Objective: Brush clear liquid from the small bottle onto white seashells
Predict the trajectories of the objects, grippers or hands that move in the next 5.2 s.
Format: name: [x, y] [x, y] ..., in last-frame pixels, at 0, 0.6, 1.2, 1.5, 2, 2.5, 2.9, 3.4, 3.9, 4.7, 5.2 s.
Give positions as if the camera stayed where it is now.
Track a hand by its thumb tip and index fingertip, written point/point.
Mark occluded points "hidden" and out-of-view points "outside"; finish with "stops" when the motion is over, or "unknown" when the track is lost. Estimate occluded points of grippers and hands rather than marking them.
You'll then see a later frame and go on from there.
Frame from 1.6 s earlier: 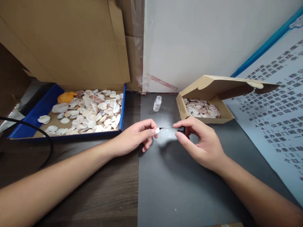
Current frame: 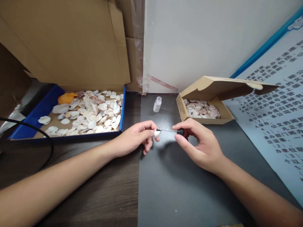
right hand: [177, 135]/[175, 130] [177, 138]/[174, 134] [176, 136]/[174, 132] [175, 137]/[172, 133] [178, 134]/[175, 130] [176, 136]/[173, 132] [176, 136]/[174, 130] [176, 136]/[178, 130] [177, 135]/[176, 129] [177, 135]/[182, 129] [177, 135]/[182, 130]

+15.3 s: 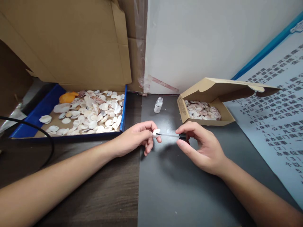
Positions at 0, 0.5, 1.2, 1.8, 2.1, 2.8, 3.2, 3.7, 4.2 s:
black-capped applicator brush: [172, 136] [172, 135] [172, 134] [173, 133] [172, 134] [175, 132] [172, 133] [174, 129] [172, 132]
left hand: [156, 137]/[156, 135] [157, 135]/[155, 136] [158, 134]/[155, 135] [157, 131]/[153, 134] [157, 134]/[153, 134] [164, 135]/[157, 136] stops

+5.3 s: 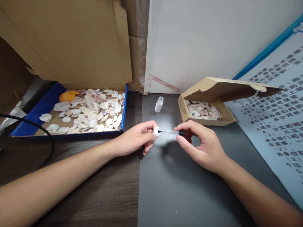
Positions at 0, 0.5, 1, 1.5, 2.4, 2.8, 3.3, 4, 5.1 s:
small white seashell: [156, 131] [156, 131] [157, 131] [157, 130] [159, 131] [160, 133] [160, 134] [160, 134] [161, 136]
left hand: [161, 136]/[156, 137] [162, 136]/[155, 135] [163, 136]/[157, 136] [161, 135]/[156, 135] [161, 135]/[158, 136] [163, 136]/[158, 138] [165, 137]/[158, 138] [165, 138]/[158, 139] [164, 141]/[158, 143]

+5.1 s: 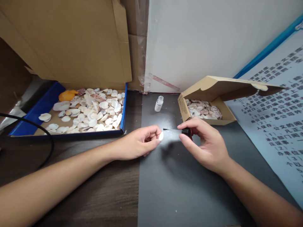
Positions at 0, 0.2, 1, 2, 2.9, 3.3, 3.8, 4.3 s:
black-capped applicator brush: [178, 131] [176, 134] [179, 131] [178, 134] [178, 135] [174, 137] [178, 133] [178, 130]

